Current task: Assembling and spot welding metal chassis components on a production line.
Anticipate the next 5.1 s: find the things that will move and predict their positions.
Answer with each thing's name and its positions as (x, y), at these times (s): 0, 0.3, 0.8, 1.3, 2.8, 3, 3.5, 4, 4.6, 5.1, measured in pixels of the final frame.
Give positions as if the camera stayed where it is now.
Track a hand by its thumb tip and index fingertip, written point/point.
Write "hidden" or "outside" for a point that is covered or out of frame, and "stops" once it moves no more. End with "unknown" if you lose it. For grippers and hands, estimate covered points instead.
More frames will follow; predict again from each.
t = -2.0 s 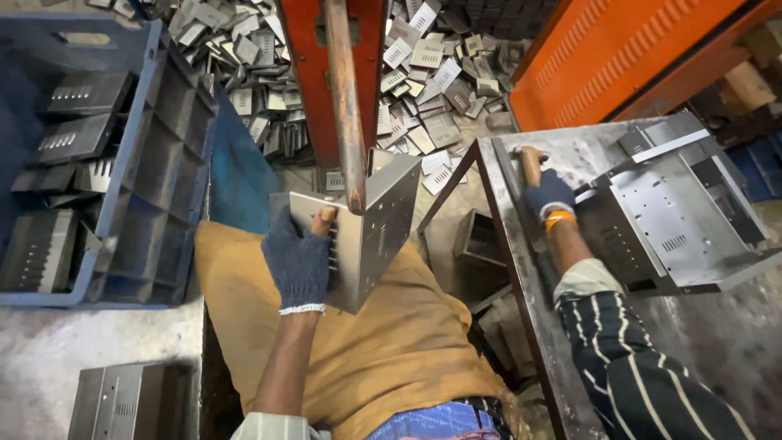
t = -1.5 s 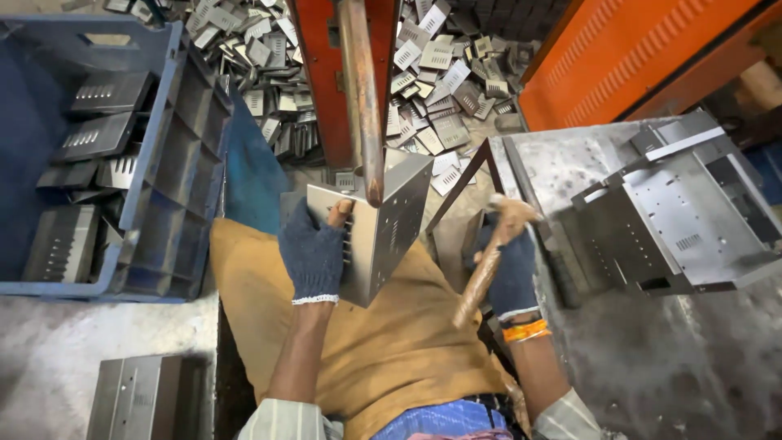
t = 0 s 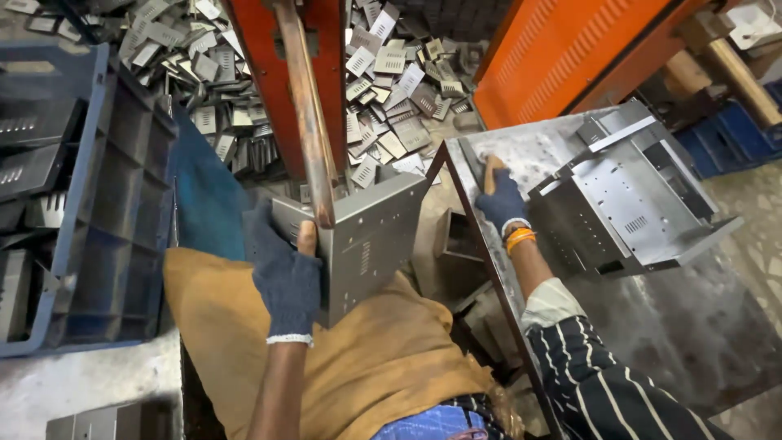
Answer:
folded steel chassis with louvered end: (357, 242) (363, 249) (394, 210) (406, 194) (352, 273) (262, 231) (257, 206) (266, 203) (270, 191) (277, 244)
left hand: (307, 223)/(264, 200) (306, 218)/(277, 199) (322, 228)/(293, 169) (327, 239)/(301, 169) (262, 278)/(264, 313) (295, 205)/(275, 233) (308, 192)/(287, 199) (313, 195)/(288, 206) (309, 185)/(288, 192) (317, 219)/(302, 239)
right hand: (479, 197)/(495, 171) (479, 171)/(491, 154) (348, 196)/(372, 211) (344, 196)/(381, 215) (423, 225)/(425, 208) (353, 254)/(346, 190) (335, 239)/(349, 169) (338, 245)/(351, 179) (370, 198)/(348, 172) (376, 208)/(361, 191)

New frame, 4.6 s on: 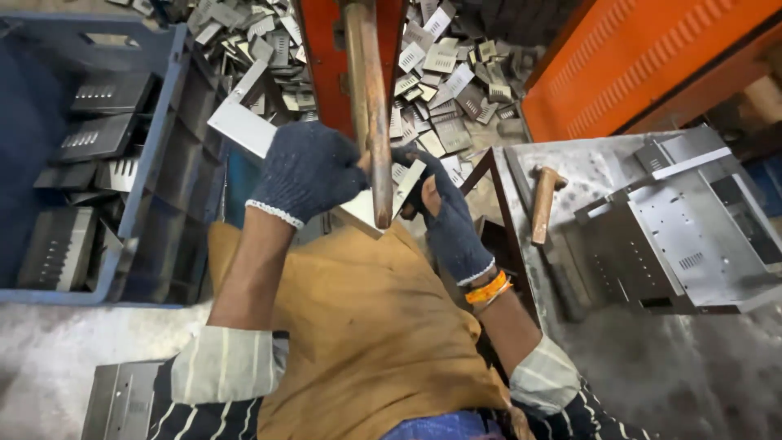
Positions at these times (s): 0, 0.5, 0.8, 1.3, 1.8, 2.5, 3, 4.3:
folded steel chassis with louvered end: (315, 165) (321, 220) (470, 284) outside (768, 217) (605, 203) stops
folded perforated steel chassis: (122, 401) (122, 401) (122, 401) (122, 401) (122, 401) (122, 401) outside (126, 142)
left hand: (367, 162)/(345, 167) (373, 196)/(355, 215) (565, 303)/(540, 306) (580, 292)/(610, 265) (537, 286)/(550, 269) (185, 282)/(169, 274) (165, 413)/(154, 412) (123, 175)/(129, 163)
right hand: (429, 181)/(406, 153) (435, 191)/(418, 174) (569, 211)/(575, 246) (717, 204)/(760, 195) (691, 199)/(733, 178) (259, 319)/(254, 300) (232, 360)/(228, 343) (248, 203)/(271, 166)

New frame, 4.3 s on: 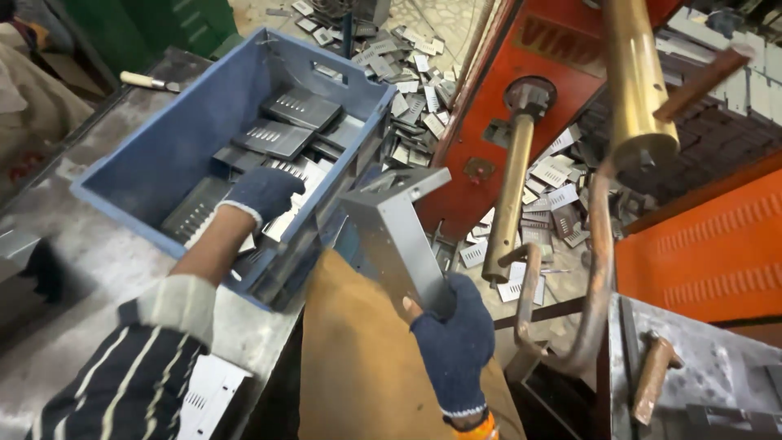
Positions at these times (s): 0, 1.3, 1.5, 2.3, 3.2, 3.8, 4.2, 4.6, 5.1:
folded perforated steel chassis: (397, 244) (437, 306) (653, 333) (704, 407) (679, 420) (704, 430) (748, 393) (729, 370) (734, 373)
small louvered steel plate: (293, 189) (279, 180) (341, 231) (423, 342) (477, 358) (491, 357) (508, 306) (503, 288) (501, 293)
left hand: (291, 199)/(300, 191) (264, 188)/(250, 185) (304, 243)/(308, 235) (435, 341)/(458, 336) (480, 322)/(502, 327) (549, 420)/(489, 323) (572, 386)/(508, 286) (561, 363)/(501, 270) (558, 371)/(497, 271)
right hand: (410, 299)/(447, 278) (430, 341)/(466, 319) outside/(548, 414) (666, 409)/(640, 369) (608, 437)/(613, 391) (619, 432)/(619, 387) (630, 380)/(635, 345) (625, 353)/(622, 319) (622, 361)/(628, 323)

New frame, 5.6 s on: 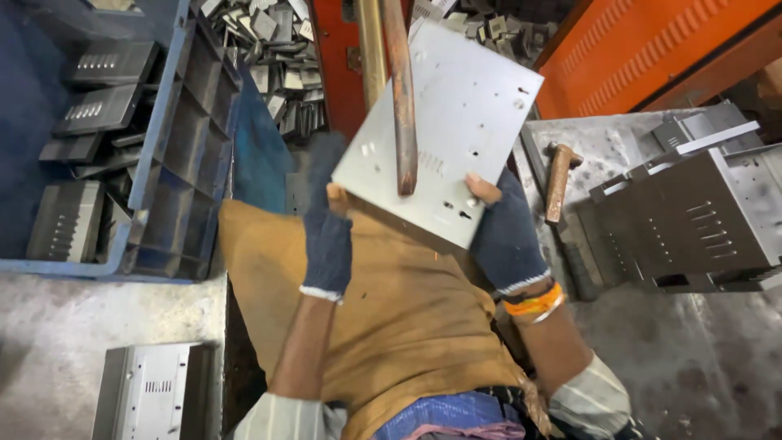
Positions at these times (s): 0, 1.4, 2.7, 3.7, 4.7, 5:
folded perforated steel chassis: (440, 134) (453, 114) (429, 98) (380, 121) (422, 218) (464, 176)
small louvered steel plate: (397, 227) (434, 216) hidden hidden (379, 188) (387, 187)
left hand: (330, 181)/(326, 148) (373, 198)/(383, 164) (418, 211)/(387, 170) (329, 214)/(327, 196) (386, 188)/(352, 167) (406, 200)/(369, 133)
right hand: (471, 178)/(458, 147) (496, 143)/(481, 114) (484, 102)/(465, 90) (431, 133)/(423, 107) (450, 175)/(451, 171) (439, 149)/(458, 169)

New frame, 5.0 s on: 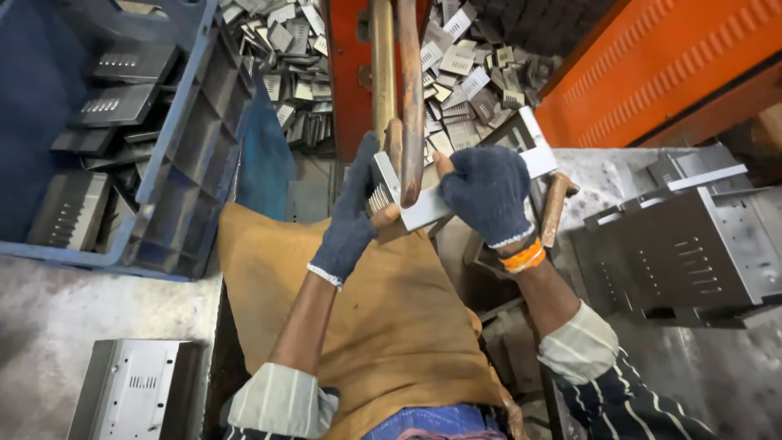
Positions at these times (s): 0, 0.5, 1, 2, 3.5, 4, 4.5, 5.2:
folded perforated steel chassis: (458, 183) (471, 177) (464, 167) (328, 209) (335, 146) (387, 268) outside (690, 240)
small louvered steel plate: (384, 189) (384, 185) (381, 182) (426, 221) hidden (502, 244) hidden hidden
left hand: (401, 203)/(370, 137) (396, 217)/(374, 138) (395, 189)/(379, 126) (378, 184)/(348, 208) (390, 145)/(367, 145) (465, 262)/(444, 265) (746, 309)/outside (662, 282)/(666, 263)
right hand: (436, 156)/(453, 177) (434, 165)/(451, 183) (431, 154)/(452, 176) (437, 217)/(433, 185) (448, 164)/(441, 142) (511, 196)/(483, 230) outside outside

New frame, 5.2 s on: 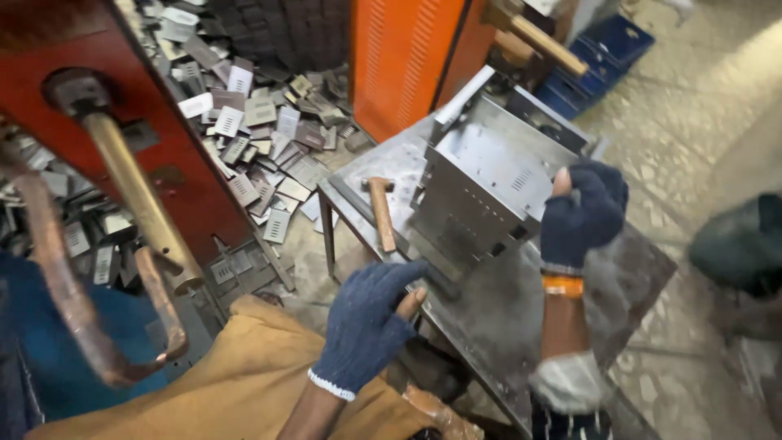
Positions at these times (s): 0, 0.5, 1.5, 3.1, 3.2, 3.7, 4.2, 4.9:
folded perforated steel chassis: outside outside outside (163, 223) (215, 186) (173, 301) (208, 301) (192, 317)
small louvered steel plate: outside outside outside outside outside outside (171, 399) (160, 395)
left hand: (423, 293)/(421, 271) outside/(147, 428) outside outside outside (94, 435)/(158, 397) (141, 396)/(199, 374) (155, 379)/(176, 339)
right hand: (559, 166)/(563, 182) outside outside outside/(260, 421) (270, 427)/(274, 388) (216, 325)/(217, 294) (227, 360)/(242, 312) (225, 372)/(228, 327)

